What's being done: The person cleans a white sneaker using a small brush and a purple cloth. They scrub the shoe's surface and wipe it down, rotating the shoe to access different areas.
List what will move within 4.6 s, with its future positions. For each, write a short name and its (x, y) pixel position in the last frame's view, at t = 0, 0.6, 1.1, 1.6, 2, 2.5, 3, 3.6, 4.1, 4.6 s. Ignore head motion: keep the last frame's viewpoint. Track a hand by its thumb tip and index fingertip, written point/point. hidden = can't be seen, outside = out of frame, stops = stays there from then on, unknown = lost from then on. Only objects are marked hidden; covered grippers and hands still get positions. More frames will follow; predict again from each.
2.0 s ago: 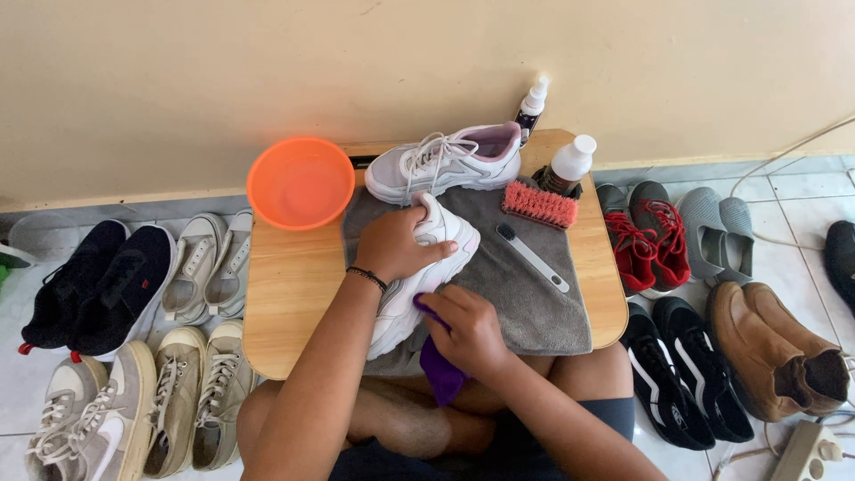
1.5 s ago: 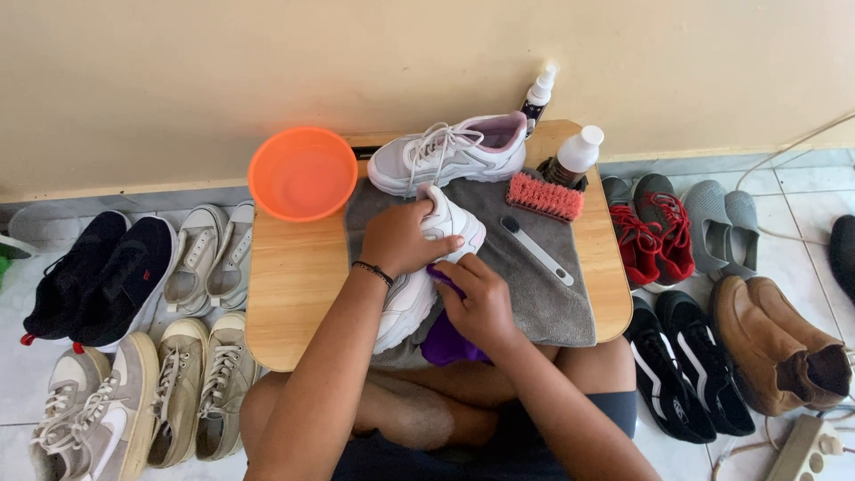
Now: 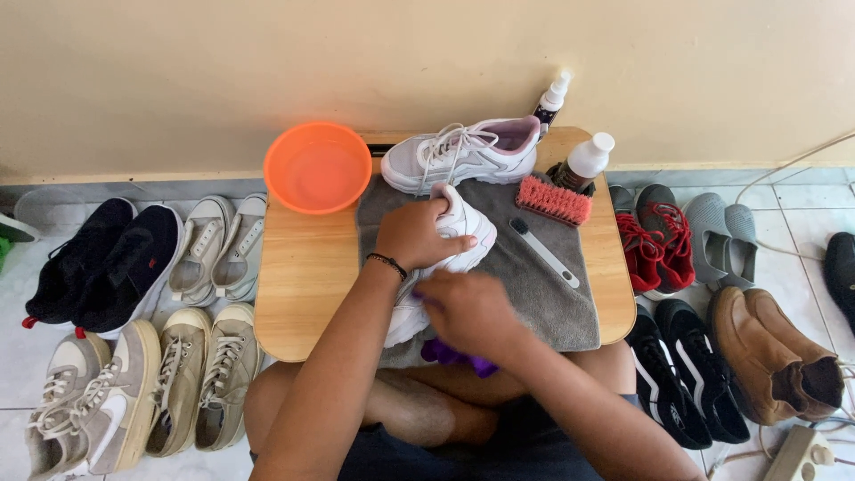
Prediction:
purple cloth: (449, 353) (433, 348) (454, 346) (469, 340) (468, 340) (465, 340) (466, 335) (463, 333) (464, 335) (470, 328)
left hand: (470, 244)/(446, 217) (469, 246)/(446, 215) (467, 238)/(444, 217) (469, 239)/(443, 210) (467, 238)/(441, 213) (469, 223)/(445, 209) (467, 221)/(447, 211) (457, 213)/(448, 214) stops
right hand: (429, 299)/(420, 292) (423, 315)/(410, 305) (451, 305)/(442, 291) (470, 269)/(471, 260) (464, 277)/(462, 265) (458, 279)/(457, 265) (482, 254)/(487, 240) (482, 256)/(488, 238) (462, 276)/(461, 259) (480, 259)/(482, 237)

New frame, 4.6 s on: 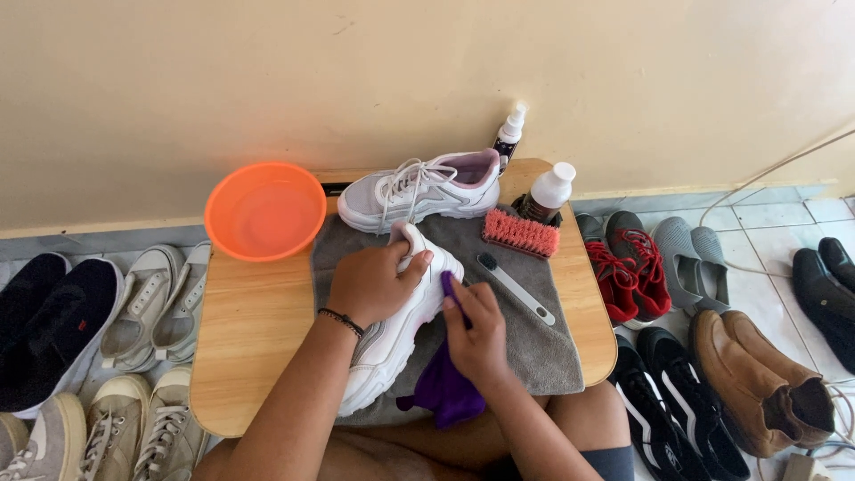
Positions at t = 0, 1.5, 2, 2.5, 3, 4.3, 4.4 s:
purple cloth: (441, 382) (439, 382) (438, 383) (451, 379) (434, 348) (451, 375) (450, 376)
left hand: (421, 257)/(408, 252) (430, 265)/(413, 261) (440, 271)/(420, 277) (442, 274)/(422, 272) (440, 272)/(421, 277) (440, 274)/(414, 286) (439, 273)/(416, 283)
right hand: (448, 302)/(449, 276) (445, 328)/(453, 288) (444, 318)/(458, 287) (454, 288)/(462, 275) (420, 351)/(444, 317) (452, 292)/(468, 271) (451, 290)/(465, 269)

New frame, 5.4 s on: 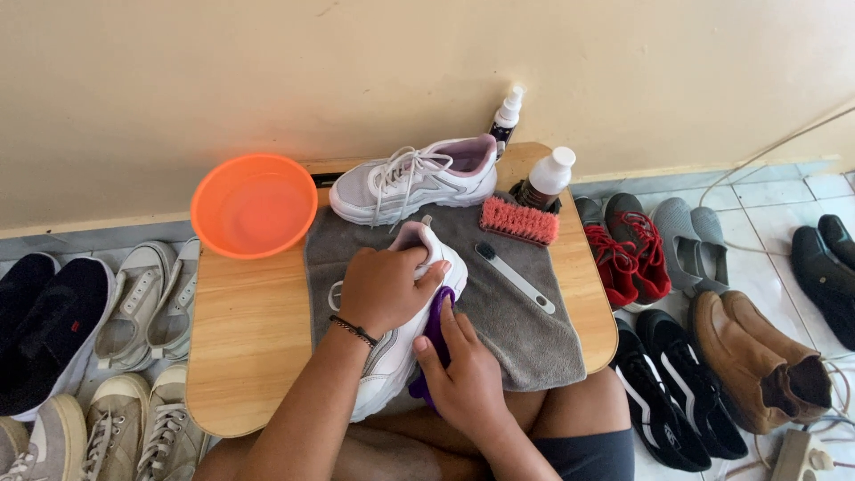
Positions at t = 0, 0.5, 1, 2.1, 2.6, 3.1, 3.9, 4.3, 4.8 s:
white sneaker: (405, 322) (406, 323) (407, 320) (394, 314) (389, 295) (367, 321) (380, 298) (400, 305) (405, 317)
purple cloth: (434, 338) (449, 374) (443, 372) (472, 398) (549, 384) (503, 376) (508, 376) (509, 374) (495, 379)
left hand: (437, 272)/(420, 268) (441, 276)/(429, 267) (438, 263)/(416, 271) (437, 273)/(400, 282) (430, 320)/(409, 311) (439, 352)/(426, 301) (401, 324)/(387, 279) (417, 334)/(417, 304) (379, 364)/(352, 290)
right hand: (420, 342)/(443, 300) (454, 276)/(465, 258) (443, 315)/(463, 284) (489, 377)/(477, 343) (597, 342)/(586, 310) (519, 323)/(514, 295) (530, 317)/(519, 292) (512, 317)/(521, 284) (475, 334)/(497, 289)

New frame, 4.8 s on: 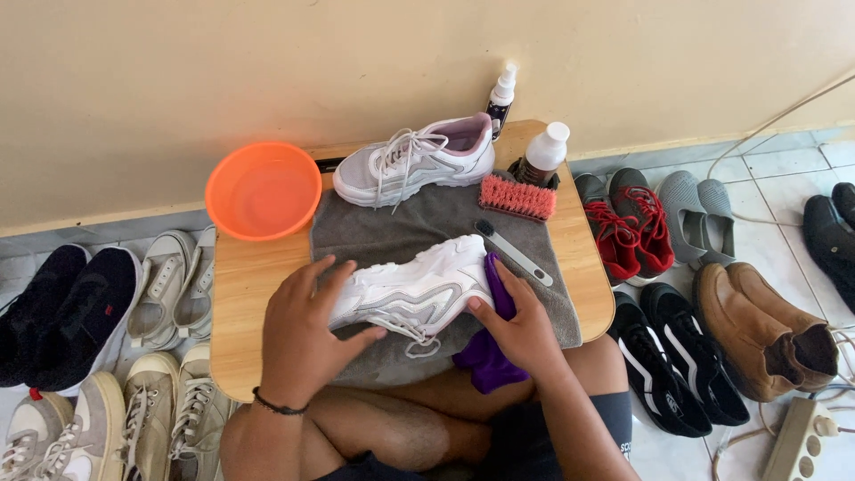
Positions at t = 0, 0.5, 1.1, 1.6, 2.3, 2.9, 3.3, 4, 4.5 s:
white sneaker: (405, 290) (428, 275) (431, 273) (438, 273) (438, 272) (442, 270) (447, 267) stops
purple cloth: (492, 347) (496, 338) (487, 352) (465, 304) (455, 347) (492, 338) (487, 340) (474, 354) (489, 335)
left hand: (381, 334)/(352, 265) (404, 306)/(376, 273) (421, 313)/(394, 268) (424, 317)/(396, 267) (419, 315)/(398, 268) (433, 311)/(400, 259) (439, 300)/(410, 261) (438, 314)/(412, 258) (437, 317)/(415, 259)
right hand: (471, 305)/(494, 263) (495, 278)/(506, 252) (465, 282)/(465, 265) (450, 285)/(448, 275) (448, 290)/(450, 281) (502, 257)/(504, 247) (481, 273)/(486, 259) (460, 299)/(457, 278) (492, 267)/(490, 254)

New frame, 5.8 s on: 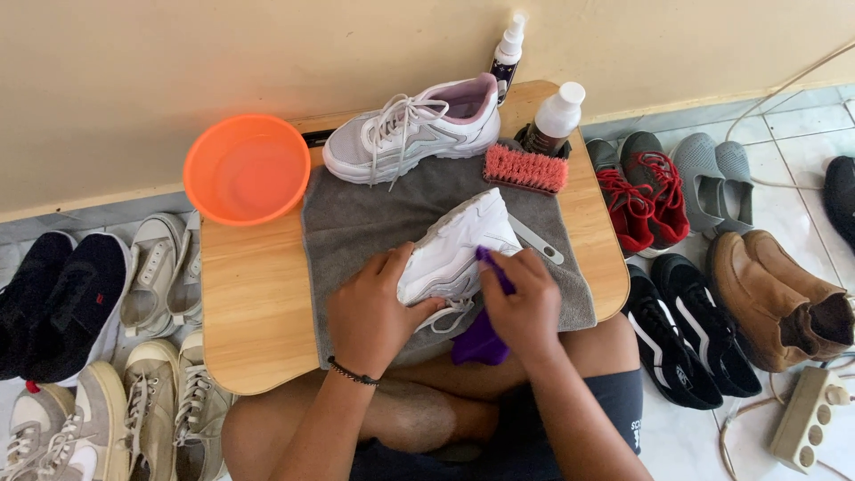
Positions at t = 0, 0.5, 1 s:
right hand: (485, 268)/(487, 255) (477, 261)/(477, 250) (445, 271)/(439, 257)

